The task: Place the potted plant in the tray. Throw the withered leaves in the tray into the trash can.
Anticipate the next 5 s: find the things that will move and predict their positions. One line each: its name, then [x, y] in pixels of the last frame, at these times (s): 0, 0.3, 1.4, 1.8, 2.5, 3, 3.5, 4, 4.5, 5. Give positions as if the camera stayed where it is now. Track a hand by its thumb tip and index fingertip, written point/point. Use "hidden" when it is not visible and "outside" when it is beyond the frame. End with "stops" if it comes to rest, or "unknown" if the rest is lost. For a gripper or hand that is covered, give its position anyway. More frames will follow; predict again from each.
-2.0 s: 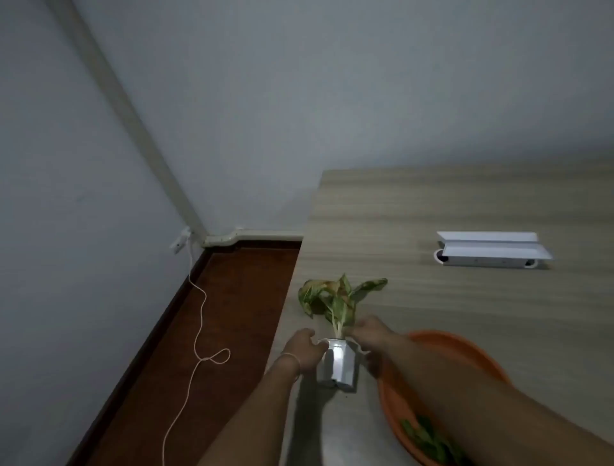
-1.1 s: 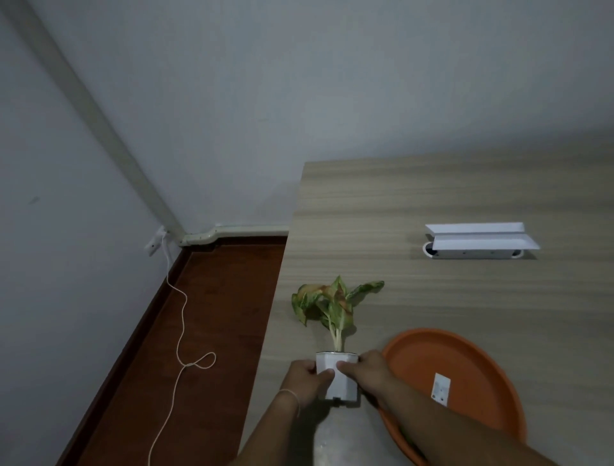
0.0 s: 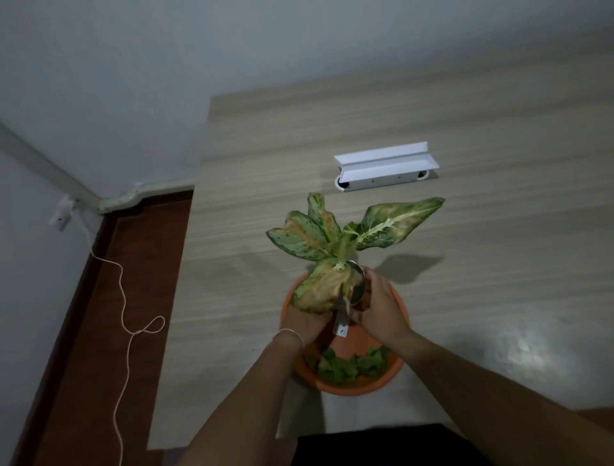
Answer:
handful of green leaves: [329, 367] [329, 367] [329, 356] [332, 356] [319, 355] [184, 421] outside [170, 462] [168, 453] hidden
handful of green leaves: [375, 361] [375, 361] [372, 356] [382, 346] [355, 349] [208, 407] outside [185, 445] [189, 438] hidden
left hand: [331, 308]/[327, 293] [333, 370]/[335, 342] [314, 352]/[323, 346] [319, 360]/[328, 346] [319, 360]/[320, 352] [189, 424]/[186, 415] outside outside outside/[174, 458] outside
right hand: [341, 310]/[357, 268] [362, 366]/[361, 338] [363, 343]/[359, 334] [374, 337]/[372, 330] [346, 342]/[342, 334] [205, 404]/[205, 391] outside [179, 443]/[191, 426] [190, 445]/[202, 443] [122, 446]/[120, 453]

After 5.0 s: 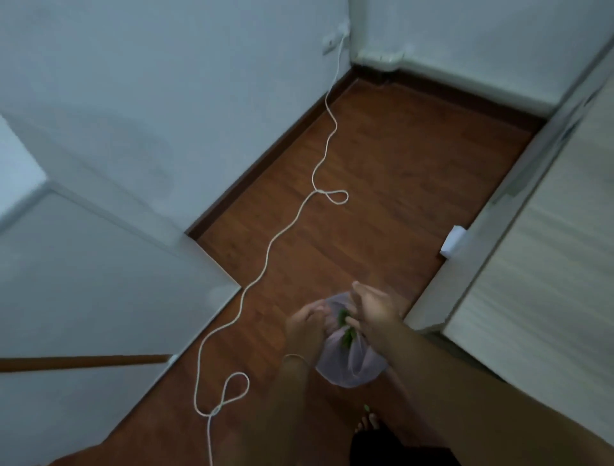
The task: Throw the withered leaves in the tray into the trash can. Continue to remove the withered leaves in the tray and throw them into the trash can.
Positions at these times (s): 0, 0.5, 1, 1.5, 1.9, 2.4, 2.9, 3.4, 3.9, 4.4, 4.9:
left hand: [324, 311]/[332, 305] [599, 295]/[604, 272] outside outside outside outside outside outside outside outside outside
right hand: [352, 287]/[349, 292] outside outside outside outside outside outside outside outside outside outside

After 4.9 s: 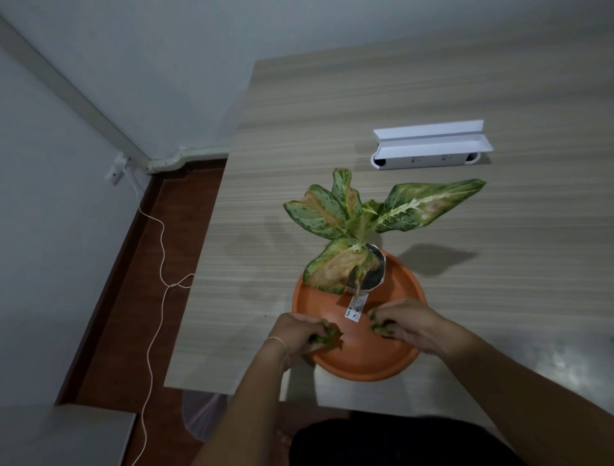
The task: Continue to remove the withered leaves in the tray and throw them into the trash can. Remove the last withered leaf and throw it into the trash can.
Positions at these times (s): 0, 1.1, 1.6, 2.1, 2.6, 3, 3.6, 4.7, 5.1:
handful of green leaves: [328, 335] [82, 435] [183, 408] [191, 405] hidden hidden hidden hidden hidden
handful of green leaves: [380, 326] [121, 431] [198, 396] [200, 391] hidden hidden hidden hidden hidden
single small green leaf: hidden hidden hidden hidden hidden hidden [121, 339] [339, 309] [351, 326]
left hand: [329, 337]/[328, 329] [94, 433]/[87, 427] [181, 404]/[182, 408] [184, 405]/[192, 407] [182, 416]/[191, 416] [155, 429]/[164, 423] [104, 347]/[113, 331] [336, 311]/[338, 310] [351, 326]/[353, 324]
right hand: [373, 326]/[367, 321] [121, 433]/[113, 436] [197, 396]/[202, 394] [208, 388]/[204, 393] [206, 374]/[217, 378] [167, 381]/[162, 395] [167, 297]/[153, 308] [417, 299]/[408, 295] [344, 343]/[339, 309]

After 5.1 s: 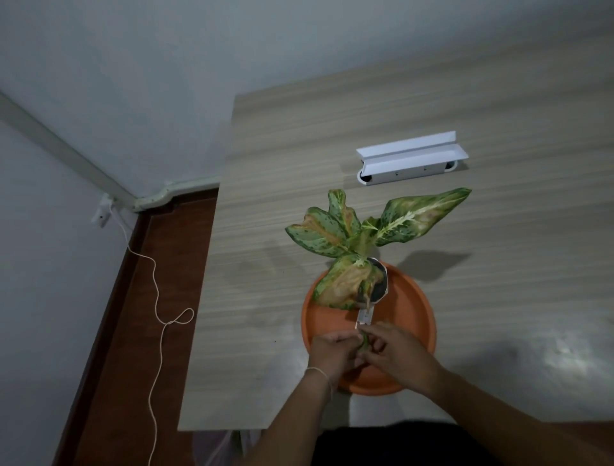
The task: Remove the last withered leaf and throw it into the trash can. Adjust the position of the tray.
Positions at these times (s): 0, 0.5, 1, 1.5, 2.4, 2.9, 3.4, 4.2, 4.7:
left hand: [363, 340]/[365, 338] [353, 339]/[356, 342] [344, 340]/[347, 339] [244, 399]/[249, 388] unknown
right hand: [359, 358]/[349, 325] [374, 332]/[369, 331] [361, 333]/[360, 336] [242, 397]/[238, 388] unknown

